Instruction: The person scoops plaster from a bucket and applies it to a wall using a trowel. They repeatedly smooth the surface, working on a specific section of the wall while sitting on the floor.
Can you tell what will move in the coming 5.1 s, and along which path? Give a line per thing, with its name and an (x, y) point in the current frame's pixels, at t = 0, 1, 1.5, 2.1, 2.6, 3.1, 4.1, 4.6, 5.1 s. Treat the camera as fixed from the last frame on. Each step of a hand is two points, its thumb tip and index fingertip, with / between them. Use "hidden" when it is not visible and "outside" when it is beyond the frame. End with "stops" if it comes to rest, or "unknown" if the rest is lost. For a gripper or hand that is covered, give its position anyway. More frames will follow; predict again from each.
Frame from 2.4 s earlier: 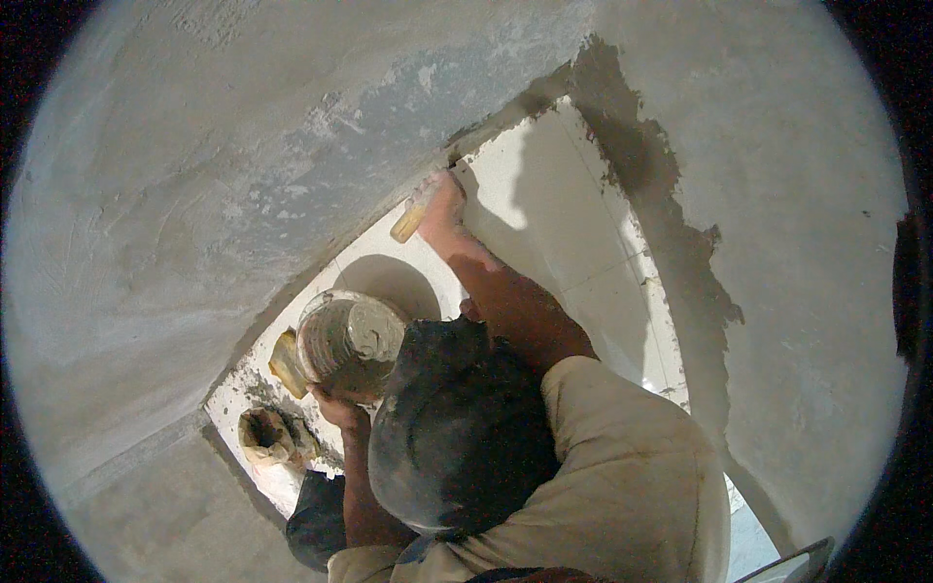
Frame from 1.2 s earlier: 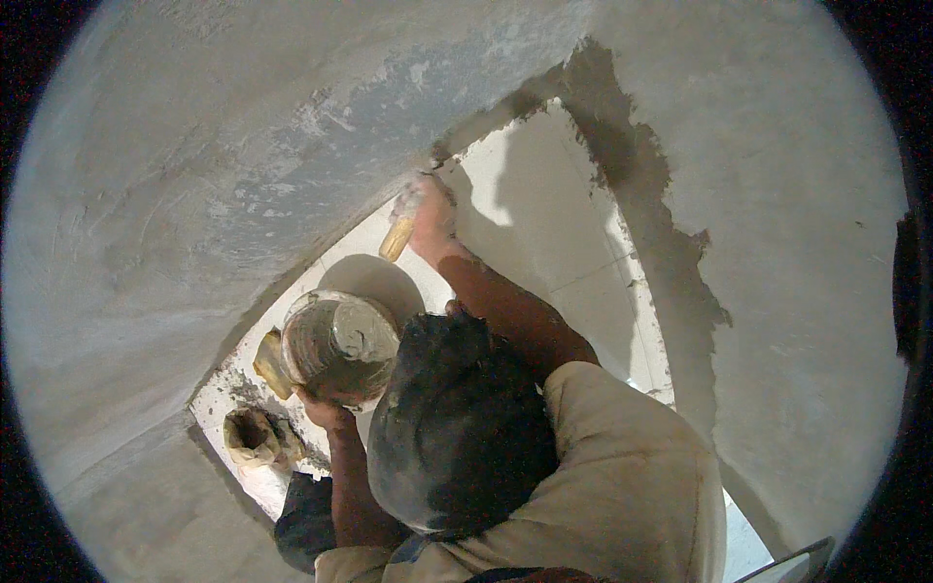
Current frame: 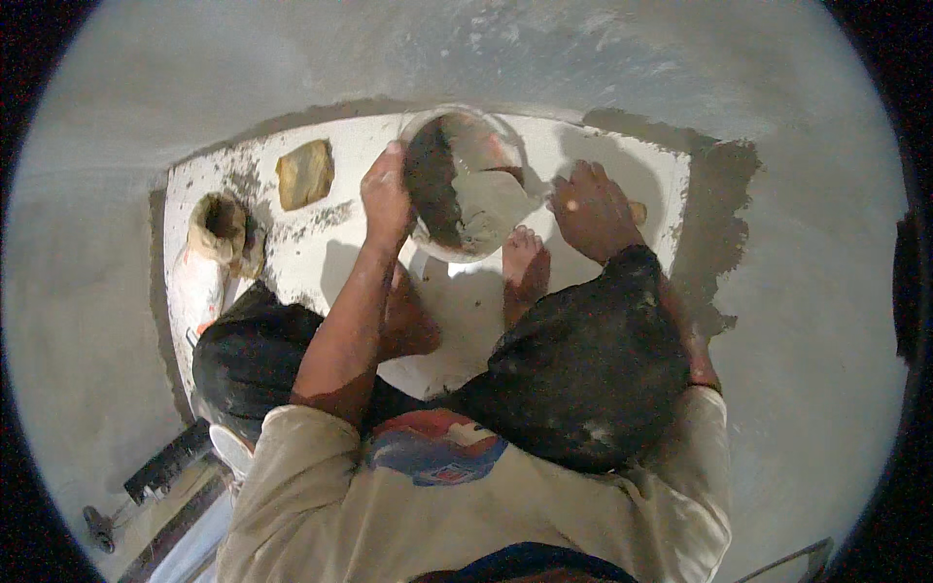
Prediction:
plaster-coated bucket: (462, 182) (442, 187) (401, 198) (409, 198) stops
wooden-handled trowel: (542, 200) (498, 196) (613, 153) (643, 137) (602, 147) (606, 133) (633, 135) (618, 147) (625, 134)
left hand: (396, 147)/(414, 149) (364, 160)/(380, 162) (315, 196)/(344, 194) (323, 195)/(344, 196) (329, 190)/(346, 196) (328, 192)/(343, 199) (328, 192)/(342, 200) (330, 189)/(348, 195) (326, 193)/(342, 201)
right hand: (560, 202)/(564, 187) (507, 224)/(514, 212) (616, 180)/(622, 169) (640, 152)/(649, 148) (606, 167)/(620, 162) (617, 158)/(626, 153) (640, 156)/(654, 154) (622, 167)/(638, 161) (629, 154)/(639, 147)

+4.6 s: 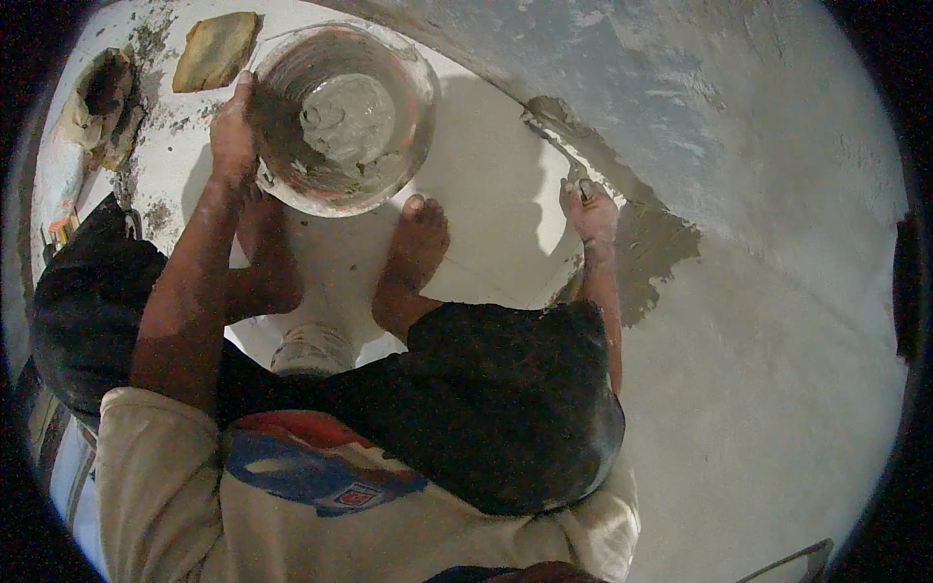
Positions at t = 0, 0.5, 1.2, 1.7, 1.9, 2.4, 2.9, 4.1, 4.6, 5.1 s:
wooden-handled trowel: (574, 165) (591, 159) (574, 140) (581, 148) (610, 175) (582, 148) (588, 162) (603, 173) (599, 167) (565, 146)
right hand: (569, 186)/(585, 186) (585, 180)/(596, 177) (568, 157)/(584, 169) (575, 165)/(588, 168) (604, 188)/(613, 196) (581, 166)/(589, 164) (590, 181)/(600, 173) (611, 186)/(617, 182) (601, 180)/(609, 172) (560, 168)/(568, 168)

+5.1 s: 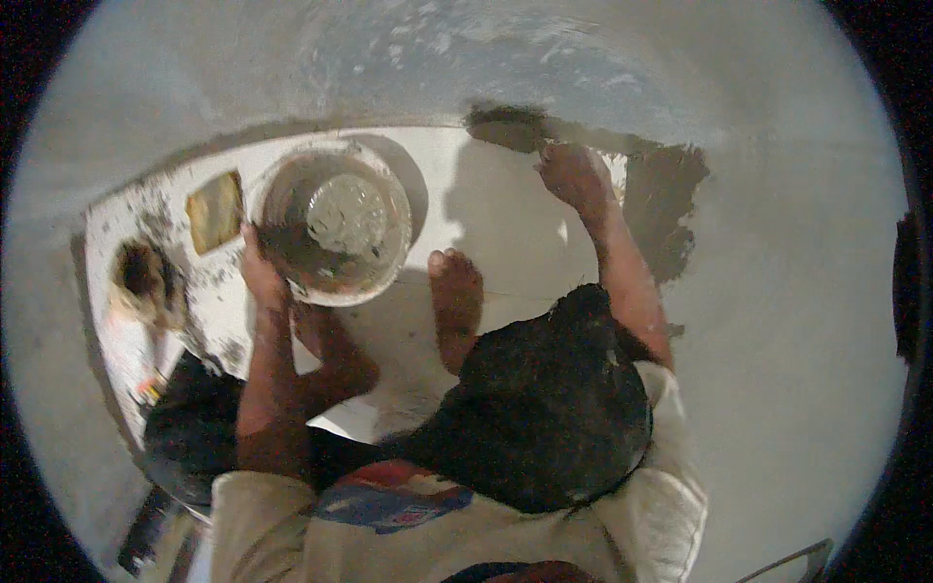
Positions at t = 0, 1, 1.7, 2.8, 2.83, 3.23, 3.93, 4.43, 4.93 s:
plaster-coated bucket: (329, 222) (332, 219) (278, 222) (284, 229) (284, 229) (285, 226) (289, 223) (278, 233) (294, 222)
wooden-handled trowel: (535, 141) (559, 204) (457, 177) (467, 146) (463, 143) (517, 141) (518, 140) (423, 188) (513, 136)
left hand: (245, 227)/(277, 228) (236, 229)/(258, 219) (222, 253)/(223, 241) (224, 255)/(226, 247) (224, 254)/(227, 247) (227, 248)/(228, 243) (217, 254)/(233, 243) (235, 254)/(222, 248) (232, 251)/(241, 248)
right hand: (542, 163)/(550, 159) (533, 226)/(538, 213) (444, 177)/(432, 177) (466, 149)/(459, 152) (459, 145)/(452, 147) (514, 133)/(506, 133) (509, 130)/(497, 127) (431, 197)/(419, 197) (525, 157)/(526, 153)

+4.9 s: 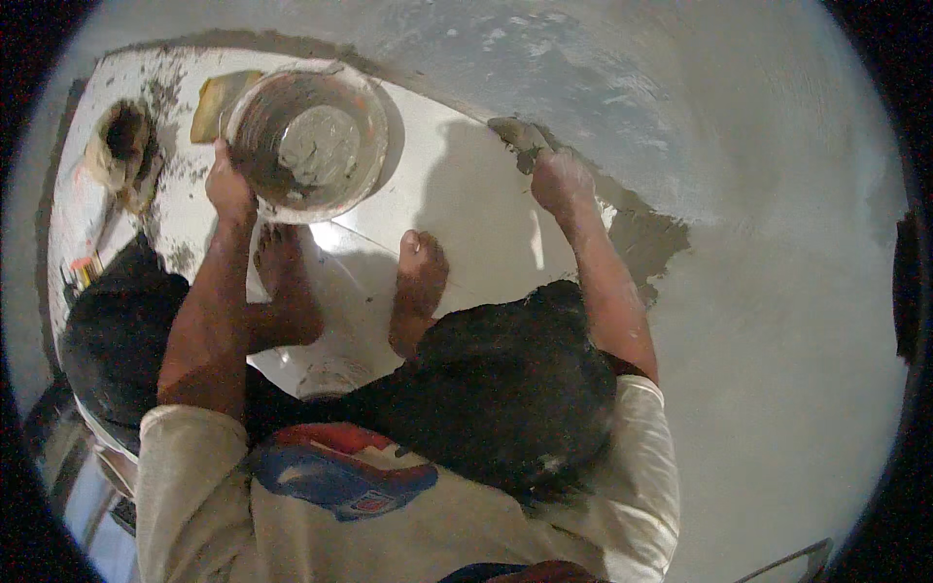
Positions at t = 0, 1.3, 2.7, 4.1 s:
plaster-coated bucket: (306, 141) (363, 135) (402, 140) (402, 140)
wooden-handled trowel: (542, 150) (487, 143) hidden hidden
dirty yellow sponge: (217, 106) (217, 106) (254, 162) (168, 228)
left hand: (232, 144)/(239, 147) (287, 187)/(286, 180) (275, 156)/(270, 147) (189, 245)/(182, 222)
right hand: (545, 173)/(546, 170) (513, 175)/(510, 152) (479, 187)/(494, 181) (480, 206)/(493, 198)

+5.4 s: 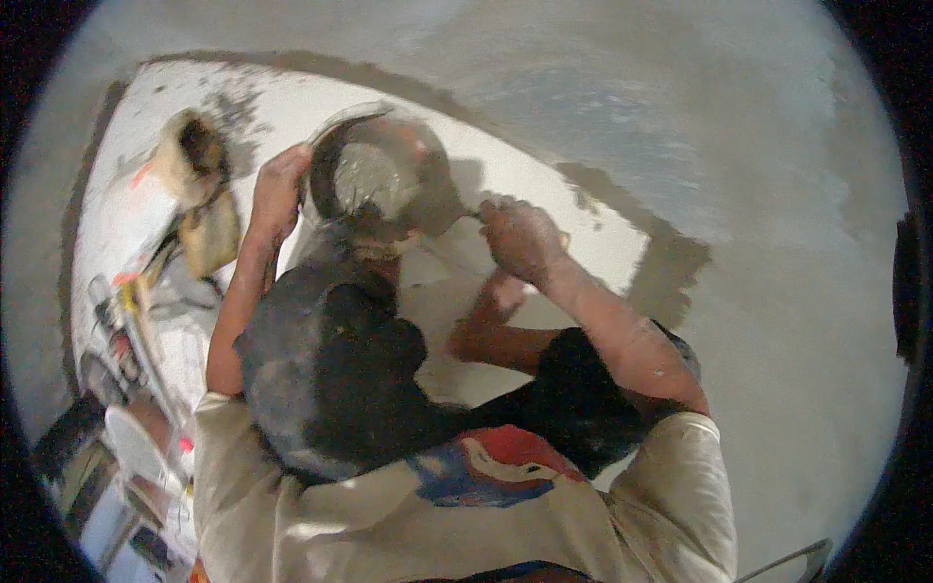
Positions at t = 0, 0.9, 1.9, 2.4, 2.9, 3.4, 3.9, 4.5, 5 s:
plaster-coated bucket: (379, 175) (342, 180) (300, 191) (283, 197) (287, 195) (283, 192) stops
wooden-handled trowel: (464, 211) (357, 198) (582, 200) (567, 193) (579, 186) (560, 184) (588, 186) (563, 189) (579, 196)
left hand: (306, 148)/(319, 148) (291, 135)/(299, 136) (215, 181)/(217, 188) (199, 194)/(195, 194) (197, 186)/(201, 197) (197, 184)/(206, 193) (197, 198)/(192, 198) (195, 189)/(195, 194) (192, 189)/(193, 205)
right hand: (486, 231)/(492, 219) (373, 218)/(372, 207) (586, 220)/(591, 207) (572, 215)/(579, 212) (583, 211)/(591, 210) (563, 205)/(571, 202) (589, 209)/(598, 208) (563, 207)/(574, 210) (582, 216)/(589, 217)

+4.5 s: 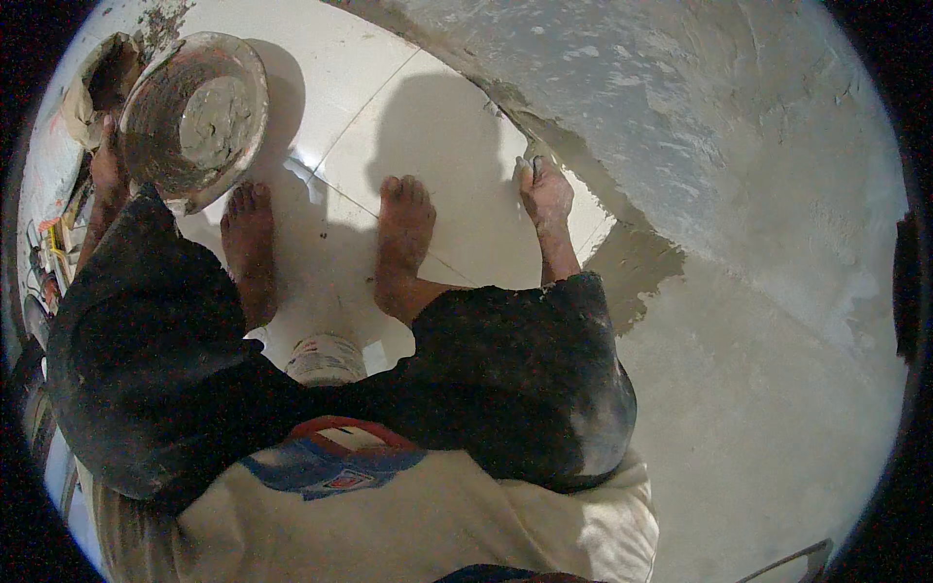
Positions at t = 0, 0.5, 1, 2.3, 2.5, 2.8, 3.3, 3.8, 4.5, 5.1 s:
wooden-handled trowel: (529, 143) (547, 155) (543, 149) (568, 156) (594, 163) (559, 161) (541, 138) (589, 188) (574, 166) (554, 144)
right hand: (524, 164)/(537, 169) (545, 179)/(553, 182) (543, 173)/(554, 180) (566, 179)/(582, 189) (582, 187)/(591, 198) (553, 180)/(566, 190) (532, 156)/(545, 163) (585, 202)/(596, 202) (574, 187)/(580, 188) (544, 165)/(555, 163)

